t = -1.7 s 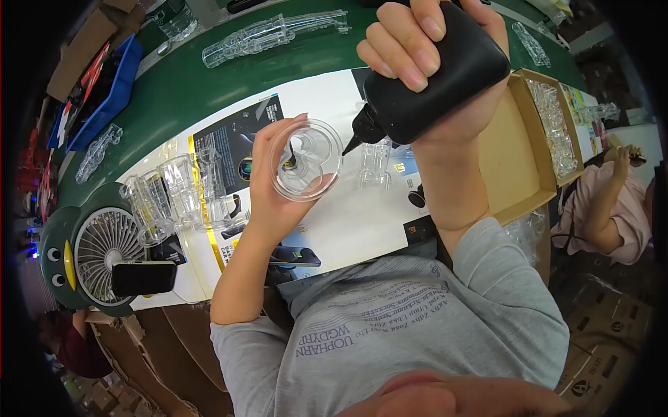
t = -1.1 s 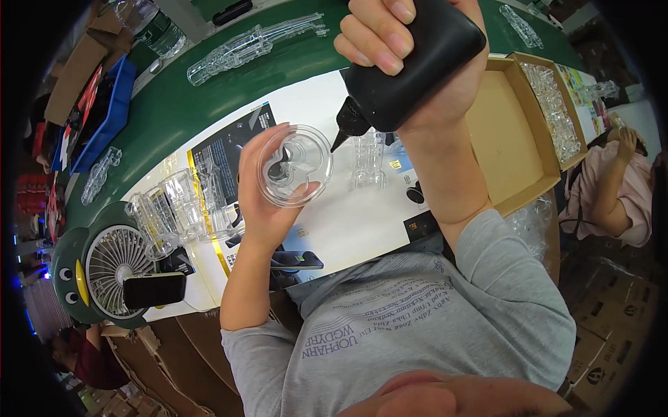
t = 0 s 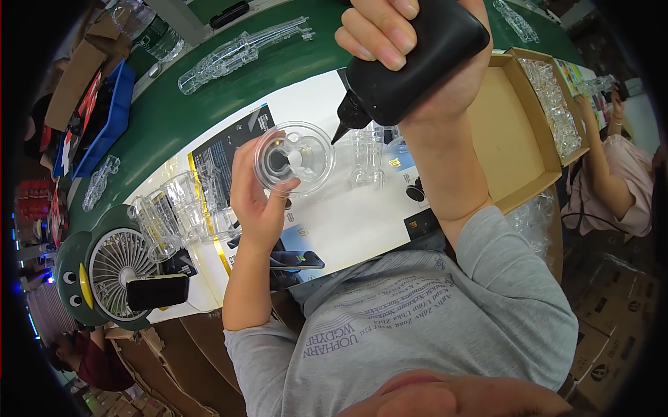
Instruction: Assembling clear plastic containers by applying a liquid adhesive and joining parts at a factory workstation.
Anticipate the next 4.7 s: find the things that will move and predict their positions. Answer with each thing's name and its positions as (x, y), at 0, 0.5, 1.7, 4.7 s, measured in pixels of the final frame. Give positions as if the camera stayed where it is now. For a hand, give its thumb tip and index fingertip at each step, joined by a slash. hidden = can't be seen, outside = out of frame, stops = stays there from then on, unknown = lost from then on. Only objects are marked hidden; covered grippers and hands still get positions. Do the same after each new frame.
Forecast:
clear plastic barrel with round flange: (294, 160) (298, 168) (310, 190) (342, 233)
left hand: (299, 178)/(274, 138) (287, 179)/(268, 142) (297, 185)/(290, 157) (329, 222)/(346, 191)

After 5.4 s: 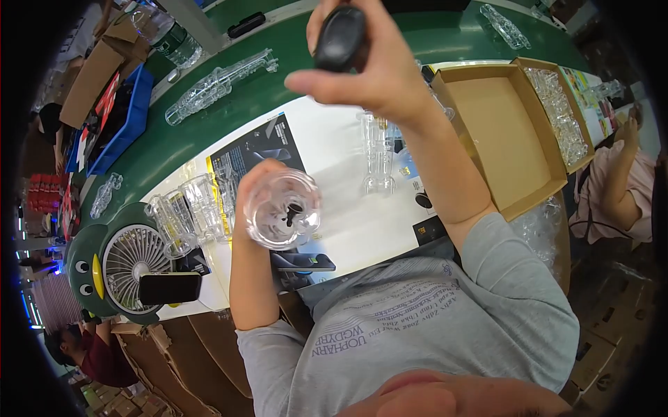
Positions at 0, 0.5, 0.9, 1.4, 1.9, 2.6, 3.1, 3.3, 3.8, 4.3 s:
black glue bottle: (340, 42) (318, 94) (310, 115) stops
clear plastic barrel with round flange: (283, 210) (260, 198) (245, 182) (268, 168) (273, 156) (266, 181) (271, 189) (270, 192) (258, 189) (246, 178)
left hand: (281, 199)/(288, 181) (220, 179)/(256, 159) (210, 168)/(229, 149) (248, 165)/(251, 135) (302, 179)/(282, 145) (301, 180)/(265, 150) (308, 167)/(273, 151) (315, 165)/(280, 147) (303, 168)/(276, 151) (293, 163)/(266, 145)
right hand: (299, 63)/(315, 27) (318, 130)/(293, 133) (309, 175)/(292, 163) (293, 200)/(318, 164) (312, 183)/(327, 153) (316, 189)/(297, 157) (322, 191)/(285, 165) (316, 194)/(280, 168) (292, 200)/(278, 170) (276, 184)/(268, 156)

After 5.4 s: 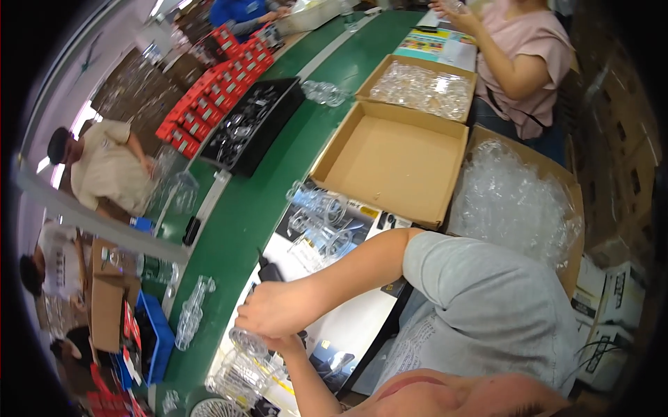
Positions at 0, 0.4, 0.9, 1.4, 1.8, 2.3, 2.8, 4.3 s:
clear plastic barrel with round flange: (254, 339) (255, 338) (254, 338) (250, 336) (249, 336) (248, 335) (183, 298) (333, 89)
large clear plastic body with side tubes: (325, 93) (325, 93) (325, 93) (325, 93) (325, 93) (325, 93) (325, 93) (314, 103)
left hand: (275, 315)/(257, 312) (275, 314)/(262, 306) (276, 313)/(262, 307) (274, 313)/(255, 308) (275, 310)/(261, 306) (275, 312)/(259, 308) (270, 317)/(238, 315) (287, 316)/(263, 308)
right hand: (265, 329)/(255, 320) (267, 329)/(256, 320) (267, 328)/(255, 319) (267, 327)/(250, 318) (268, 326)/(250, 316) (269, 331)/(245, 316) (190, 312)/(176, 278) (321, 79)/(324, 84)

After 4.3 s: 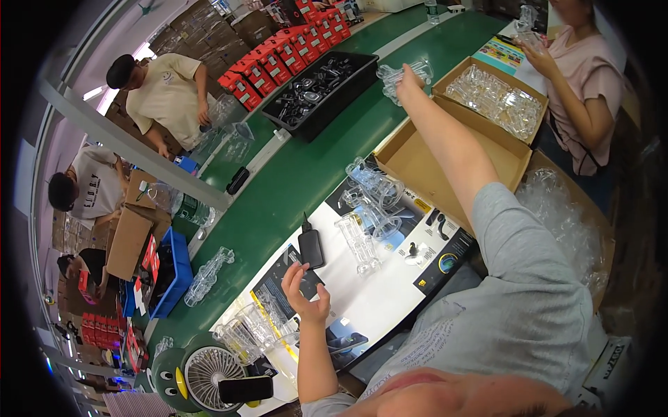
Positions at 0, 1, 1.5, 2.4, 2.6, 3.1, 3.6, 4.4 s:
clear plastic barrel with round flange: (413, 75) (280, 219) (280, 233) (286, 227) (290, 210) (307, 207) (286, 223) (273, 251)
large clear plastic body with side tubes: (392, 83) (232, 284) (186, 313) (187, 299) (185, 276) (191, 261) (206, 271) (193, 279)
left hand: (319, 283)/(299, 269) (180, 311)/(154, 267) (162, 331)/(148, 297) (171, 326)/(154, 287) (176, 308)/(161, 267) (177, 305)/(165, 272) (181, 338)/(151, 300) (161, 318)/(157, 277)
right hand: (404, 62)/(406, 68) (259, 227)/(235, 203) (287, 265)/(258, 237) (300, 171)/(242, 201) (308, 151)/(250, 179) (315, 144)/(256, 177) (276, 189)/(248, 218) (272, 261)/(252, 241)

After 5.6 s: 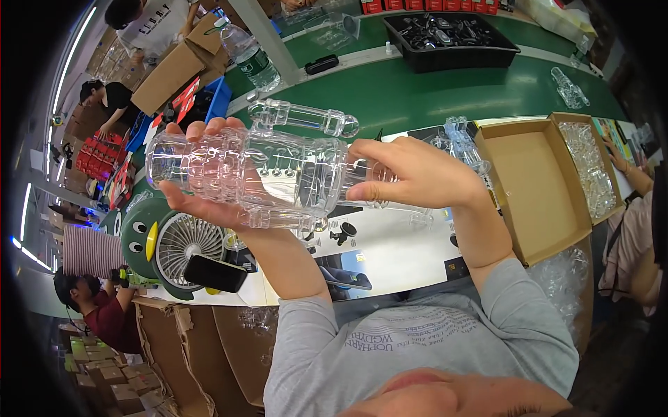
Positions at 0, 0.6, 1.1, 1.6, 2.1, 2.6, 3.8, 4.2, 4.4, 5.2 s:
clear plastic barrel with round flange: (378, 182) (380, 185) (360, 173) (344, 197) (364, 190) (347, 188) (407, 73) (405, 89) (398, 89) (371, 100)
large clear plastic body with side tubes: (261, 169) (263, 169) (246, 163) (229, 194) (245, 141) (239, 182) (345, 88) (353, 99) (348, 100) (318, 111)
left hand: (157, 195)/(168, 128) (163, 192)/(174, 123) (160, 163)/(172, 123) (139, 222)/(155, 153) (175, 143)/(175, 108) (155, 176)/(161, 131) (167, 162)/(149, 156) (132, 259)/(117, 250) (133, 285)/(116, 277) (329, 322)/(326, 315)
right hand: (351, 198)/(358, 165) (353, 202)/(362, 169) (338, 199)/(338, 147) (343, 220)/(324, 173) (331, 200)/(325, 178) (337, 217)/(324, 166) (390, 96)/(381, 70) (392, 107)/(381, 83) (389, 103)/(378, 81) (322, 289)/(316, 285)

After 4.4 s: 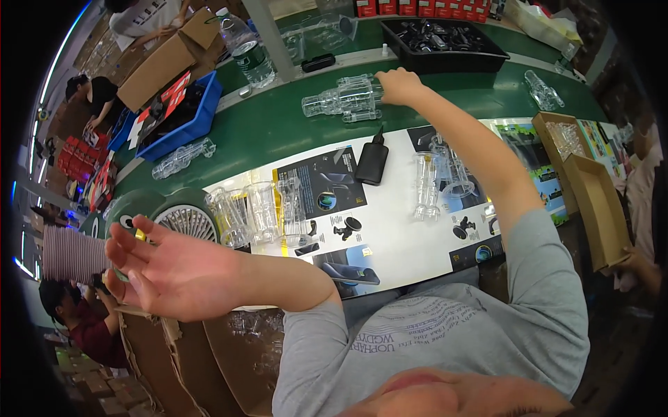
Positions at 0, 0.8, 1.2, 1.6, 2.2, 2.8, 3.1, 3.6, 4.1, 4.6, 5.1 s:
clear plastic barrel with round flange: (395, 90) (366, 99) stops
large clear plastic body with side tubes: (344, 99) (313, 108) stops
small clear plastic tube part: (291, 210) (291, 210) (291, 210) (291, 210) (291, 210) (291, 210) (291, 210) (291, 210) (291, 210) (313, 210) (314, 209)
left hand: (129, 282)/(107, 272) (338, 321)/(332, 313) (356, 260)/(354, 256) (373, 226)/(374, 223) (382, 188)/(386, 187) (344, 228)/(350, 224) (306, 279)/(307, 274) (281, 307)/(279, 306) (264, 284)/(264, 286) (318, 236)/(320, 223) (311, 245)/(330, 219)
right hand: (389, 102)/(378, 80) (332, 285)/(326, 281) (339, 279)/(336, 277) (341, 275)/(338, 273) (342, 267)/(339, 267) (344, 261)/(340, 260) (346, 267)/(342, 267) (340, 256)/(337, 257) (346, 258)/(343, 259) (417, 290)/(417, 293) (475, 287)/(474, 286)

